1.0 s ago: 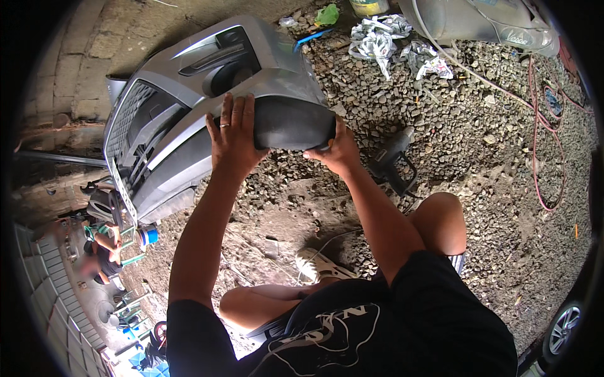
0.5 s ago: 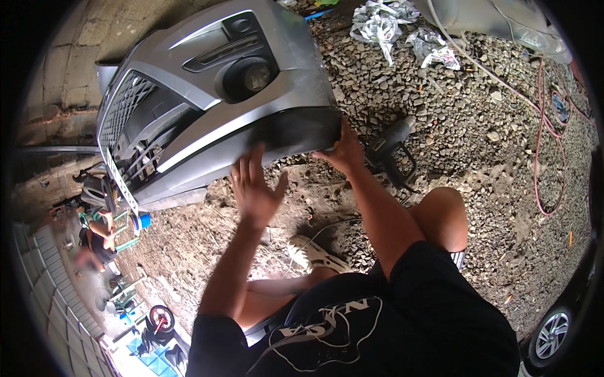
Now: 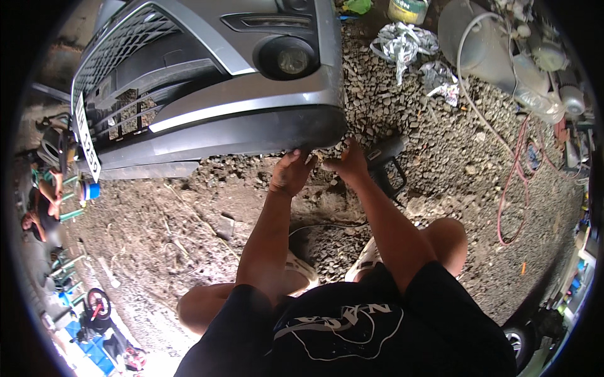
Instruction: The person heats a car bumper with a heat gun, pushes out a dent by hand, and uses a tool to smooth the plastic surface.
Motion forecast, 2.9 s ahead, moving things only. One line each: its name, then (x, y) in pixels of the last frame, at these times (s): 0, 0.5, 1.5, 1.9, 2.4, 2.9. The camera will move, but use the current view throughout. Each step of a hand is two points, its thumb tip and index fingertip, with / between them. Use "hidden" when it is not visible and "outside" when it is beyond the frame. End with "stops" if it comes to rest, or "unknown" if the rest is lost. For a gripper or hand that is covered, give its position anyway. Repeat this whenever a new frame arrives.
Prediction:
small orange hand tool: hidden (341, 190) (340, 127) (302, 155) (286, 182) hidden
left hand: (297, 154)/(304, 137) (298, 156)/(298, 145) (279, 139)/(304, 111) (286, 132)/(311, 105) (297, 202)/(288, 178) (268, 157)/(268, 150)
right hand: (326, 162)/(346, 140) (334, 178)/(337, 179) (337, 137)/(340, 135) (298, 162)/(299, 166) (282, 183)/(282, 185) (318, 143)/(306, 145)

